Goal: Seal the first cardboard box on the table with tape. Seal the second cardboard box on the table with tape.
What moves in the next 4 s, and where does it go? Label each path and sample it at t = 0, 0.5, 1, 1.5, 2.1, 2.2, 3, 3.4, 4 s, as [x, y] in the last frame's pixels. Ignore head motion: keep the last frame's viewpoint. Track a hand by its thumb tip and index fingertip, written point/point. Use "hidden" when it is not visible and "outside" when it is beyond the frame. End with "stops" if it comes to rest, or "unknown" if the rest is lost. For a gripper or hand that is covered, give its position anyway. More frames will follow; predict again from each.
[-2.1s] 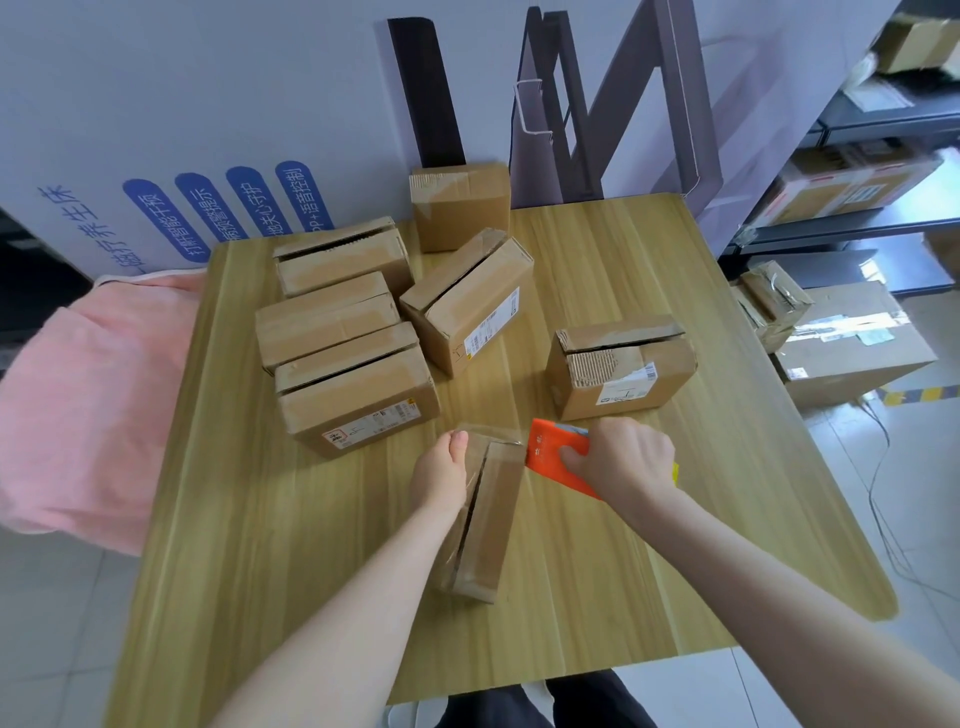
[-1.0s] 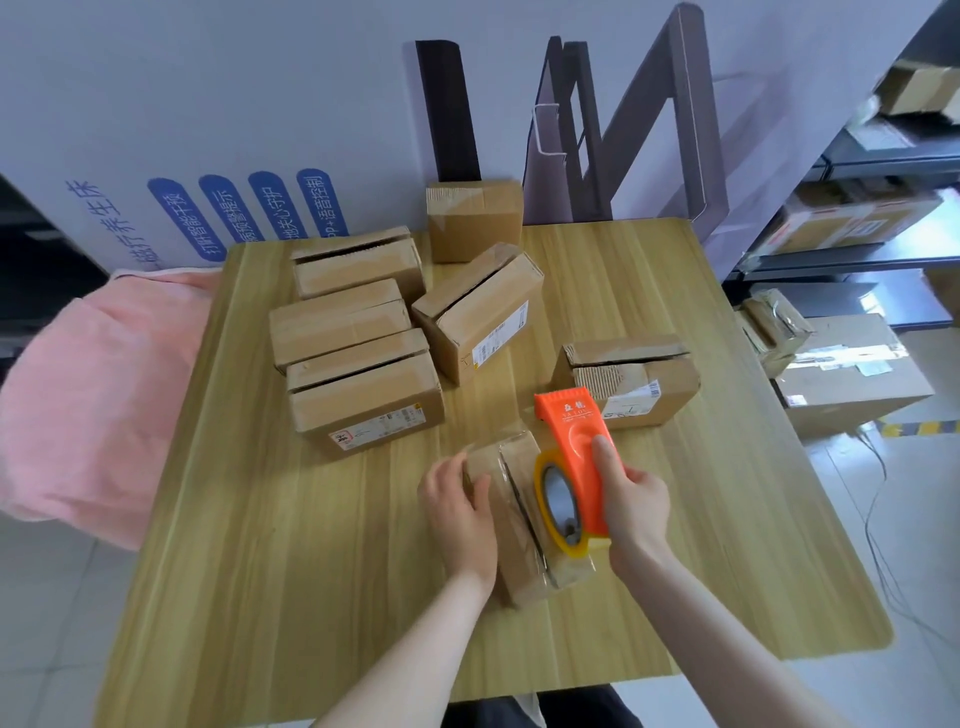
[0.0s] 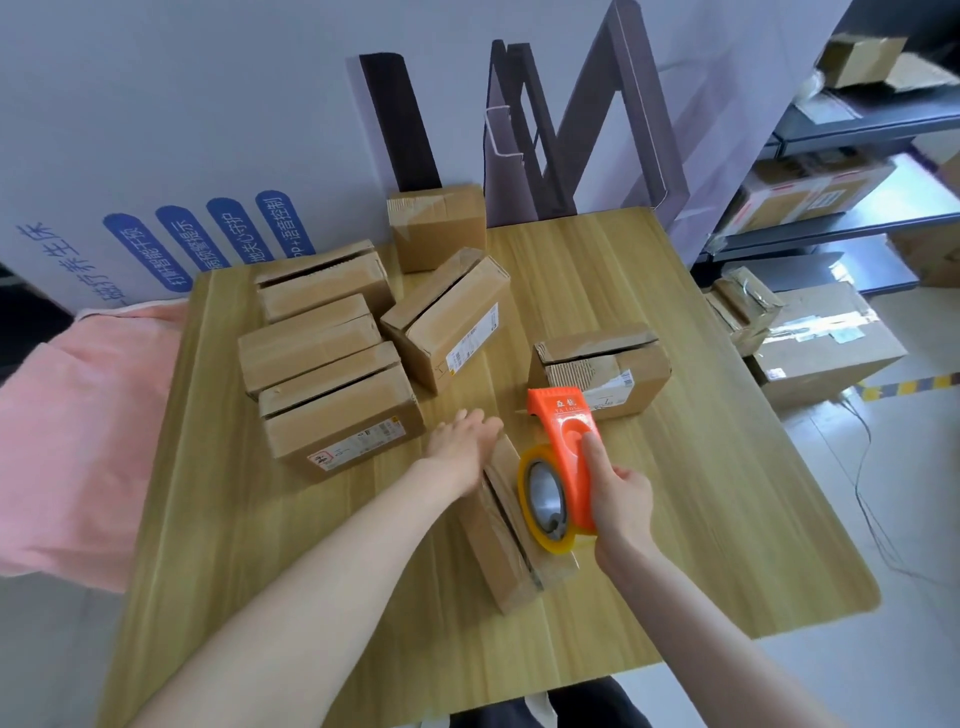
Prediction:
orange tape dispenser: [561, 465] [560, 465] [558, 465] [556, 467] [588, 467] [598, 468] [669, 432] [686, 347] [720, 256]
small plain cardboard box: [507, 528] [505, 533] [502, 525] [503, 523] [505, 527] [516, 521] [546, 464] [514, 324] [572, 235]
left hand: [462, 465]/[491, 425] [468, 477]/[506, 446] [458, 468]/[438, 459] [451, 473]/[440, 465] [442, 476]/[450, 418] [462, 452]/[476, 407] [550, 532]/[513, 438] [536, 376]/[459, 299] [610, 238]/[542, 220]
right hand: [587, 432]/[572, 475] [587, 432]/[571, 472] [583, 434]/[568, 477] [579, 434]/[567, 475] [614, 436]/[601, 478] [629, 439]/[611, 477] [702, 400]/[684, 440] [719, 315]/[704, 354] [749, 225]/[736, 261]

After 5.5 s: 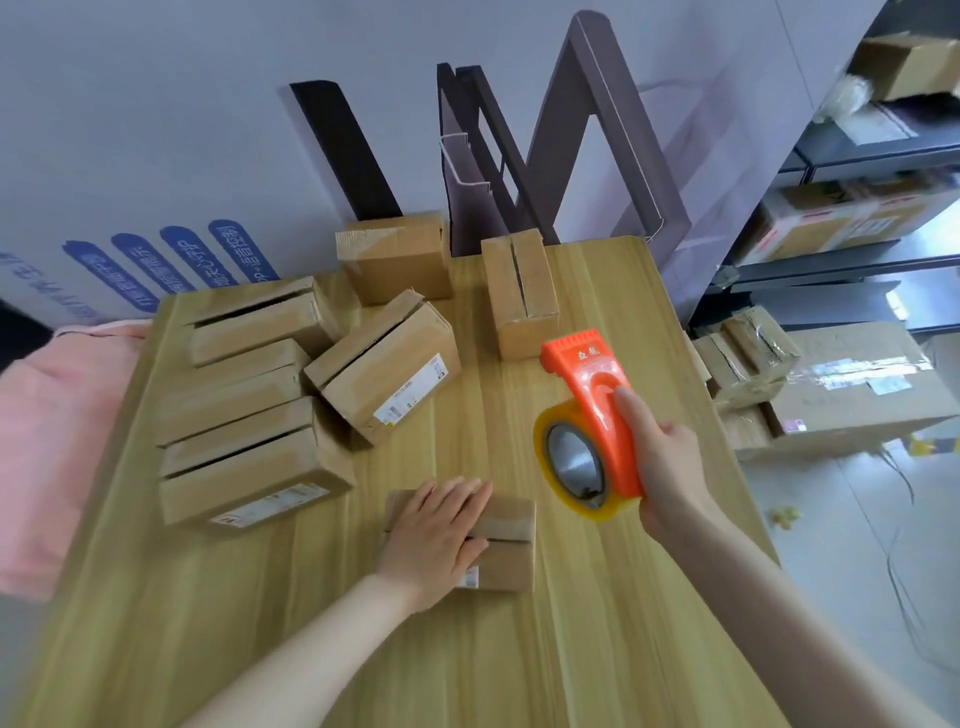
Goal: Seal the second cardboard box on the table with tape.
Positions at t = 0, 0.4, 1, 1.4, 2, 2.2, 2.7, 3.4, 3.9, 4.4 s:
orange tape dispenser: [591, 425] [488, 547] [395, 626] [417, 640] [492, 596] [492, 591] [481, 588] [482, 587] [491, 593] [561, 603]
small cardboard box with torn patch and label: [473, 540] [423, 589] [423, 589] [423, 589] [423, 589] [423, 589] [423, 589] [423, 589] [428, 591] [435, 595]
left hand: [483, 539]/[483, 491] [380, 480]/[412, 498] [339, 550]/[329, 555] [243, 541]/[248, 540] [294, 562]/[291, 569] [304, 560]/[301, 566] [329, 566]/[328, 572] [312, 573]/[336, 567] [417, 531]/[424, 503] [421, 534]/[424, 549]
right hand: [613, 386]/[614, 431] [505, 504]/[510, 558] [405, 606]/[422, 643] [418, 622]/[455, 645] [472, 566]/[527, 576] [476, 567]/[529, 574] [473, 567]/[521, 575] [479, 568]/[522, 576] [488, 577]/[527, 589] [564, 586]/[595, 600]

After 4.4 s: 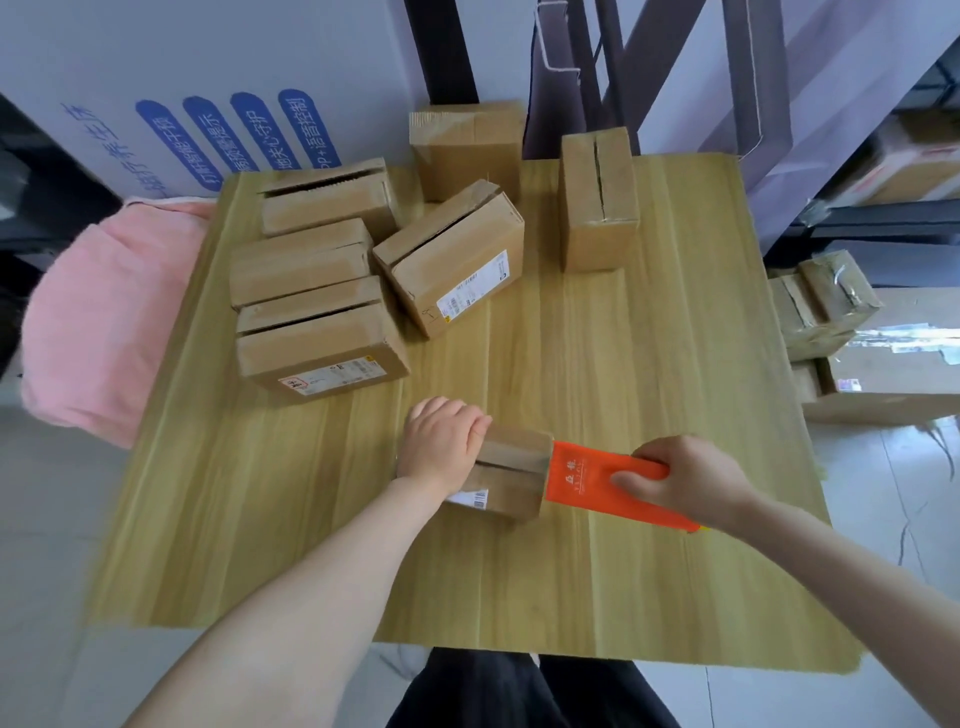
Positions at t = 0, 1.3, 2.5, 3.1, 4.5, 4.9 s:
orange tape dispenser: [610, 486] [618, 435] [564, 440] [556, 445] [599, 458] [580, 453]
small cardboard box with torn patch and label: [485, 470] [486, 456] [462, 481] stops
left hand: [480, 411]/[477, 430] [498, 429]/[474, 414] [494, 388]/[497, 389] [491, 376]/[494, 391] [462, 382]/[458, 382] [453, 389]/[433, 384]
right hand: [615, 472]/[644, 487] [636, 419]/[652, 462] [589, 429]/[579, 449] [570, 433]/[574, 458] [605, 439]/[636, 458] [588, 435]/[625, 461]

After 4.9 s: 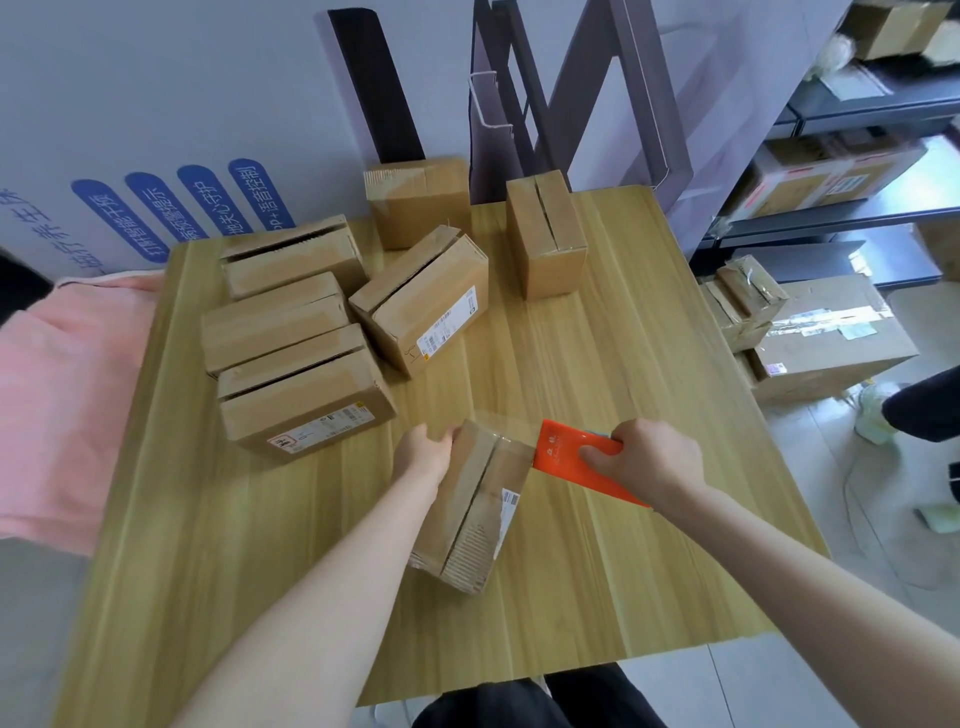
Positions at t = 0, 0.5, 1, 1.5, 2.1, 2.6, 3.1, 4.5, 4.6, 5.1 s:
orange tape dispenser: [582, 459] [569, 450] [563, 463] [579, 448] [574, 450] [572, 449] [581, 449] [563, 456] [566, 456] [621, 430]
small cardboard box with torn patch and label: [471, 506] [484, 509] [491, 508] [532, 494] [534, 499] [532, 499] [538, 503] [527, 500] [530, 500] [530, 512]
left hand: [449, 421]/[425, 420] [468, 427]/[451, 424] [462, 431]/[450, 431] [475, 443]/[474, 453] [483, 454]/[496, 410] [489, 445]/[519, 406] [508, 427]/[527, 404] [463, 456]/[473, 452] [467, 456]/[456, 426] [456, 480]/[460, 437]
right hand: [586, 441]/[623, 459] [579, 428]/[614, 443] [564, 437]/[590, 454] [604, 408]/[601, 458] [598, 409]/[599, 459] [594, 409]/[589, 456] [604, 412]/[600, 459] [582, 418]/[582, 468] [585, 417]/[585, 468] [653, 398]/[641, 445]

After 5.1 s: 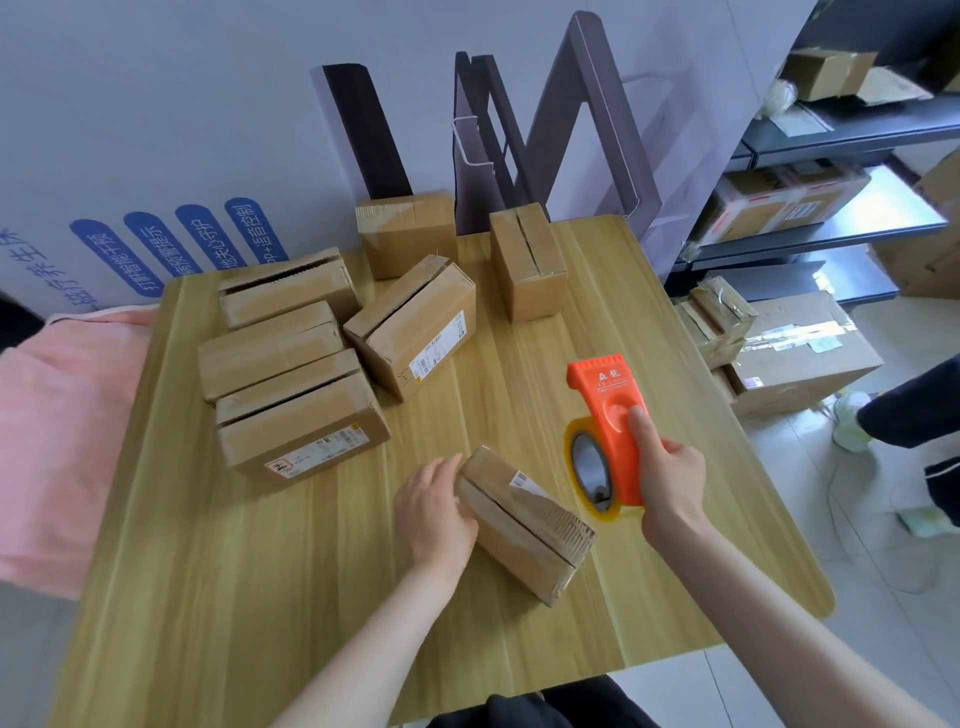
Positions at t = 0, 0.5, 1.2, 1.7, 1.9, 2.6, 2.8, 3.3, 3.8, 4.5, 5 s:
orange tape dispenser: [605, 437] [606, 449] [562, 450] [539, 446] [597, 466] [573, 480] [557, 478] [550, 465] [545, 449] [547, 469] [551, 468]
small cardboard box with torn patch and label: [523, 522] [470, 493] [456, 512] [456, 512] [456, 512] [456, 512] [456, 512] [460, 515] [475, 514] [505, 517] [511, 524]
left hand: [451, 495]/[454, 453] [471, 448]/[447, 457] [506, 399]/[511, 404] [460, 411]/[478, 401] [418, 398]/[426, 392] [445, 424]/[446, 425] [447, 421]/[444, 420] [452, 434]/[446, 432] [451, 435]/[448, 438] [451, 464]/[458, 468] [465, 480]/[478, 428]
right hand: [633, 405]/[624, 450] [625, 413]/[621, 456] [576, 441]/[580, 461] [551, 434]/[568, 456] [606, 452]/[620, 471] [578, 460]/[605, 474] [570, 459]/[594, 476] [560, 446]/[592, 466] [551, 422]/[567, 433] [577, 428]/[572, 478] [581, 429]/[569, 474]

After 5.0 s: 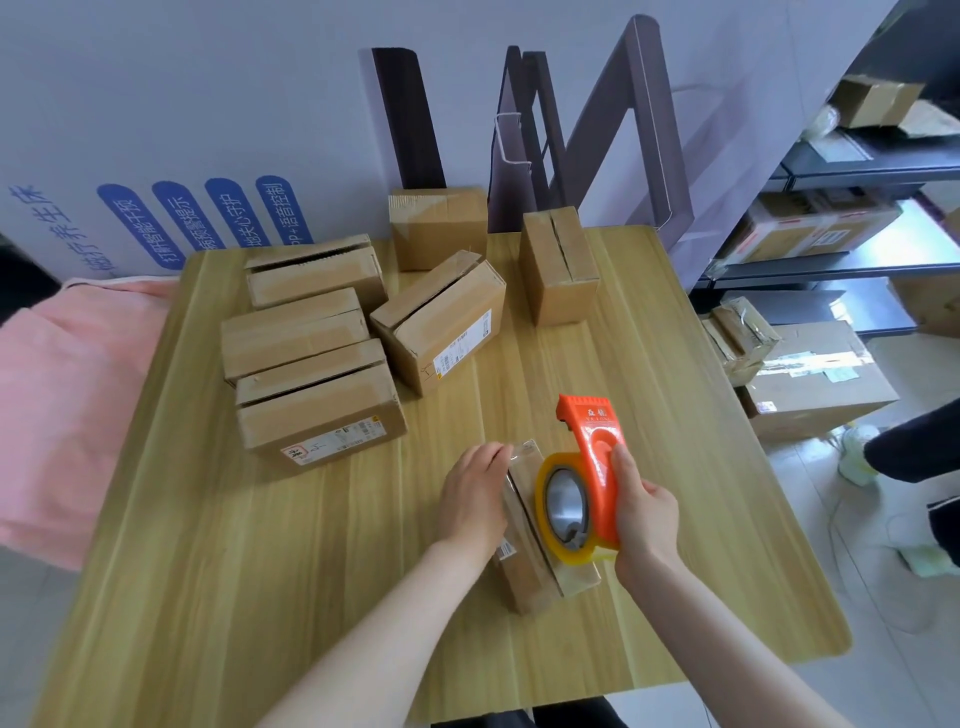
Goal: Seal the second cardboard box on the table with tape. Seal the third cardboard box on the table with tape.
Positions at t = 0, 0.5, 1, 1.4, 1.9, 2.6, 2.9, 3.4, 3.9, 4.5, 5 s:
orange tape dispenser: [581, 479] [586, 478] [581, 478] [582, 478] [579, 479] [629, 473] [643, 463] [574, 427] [525, 279] [671, 334] [626, 427]
small cardboard box with torn patch and label: [533, 533] [526, 530] [530, 532] [533, 532] [525, 528] [530, 496] [535, 385] [525, 366] [486, 260] [495, 276] [495, 276]
cardboard box with long white label: [439, 320] [439, 320] [439, 320] [439, 320] [439, 320] [439, 320] [439, 320] [452, 303] [389, 188] [560, 423] [540, 486]
left hand: [486, 483]/[504, 431] [496, 468]/[518, 434] [513, 436]/[528, 447] [512, 440]/[505, 420] [477, 464]/[471, 456] [547, 525]/[522, 476] [519, 351]/[506, 309] [462, 330]/[418, 267] [402, 239]/[327, 152] [522, 495]/[528, 387] [547, 485]/[527, 404]
right hand: [616, 442]/[599, 487] [622, 444]/[600, 487] [614, 444]/[595, 485] [613, 442]/[597, 485] [610, 442]/[592, 487] [667, 447]/[645, 491] [679, 437]/[660, 479] [601, 398]/[585, 436] [544, 258]/[534, 291] [698, 310]/[685, 347] [646, 397]/[641, 441]

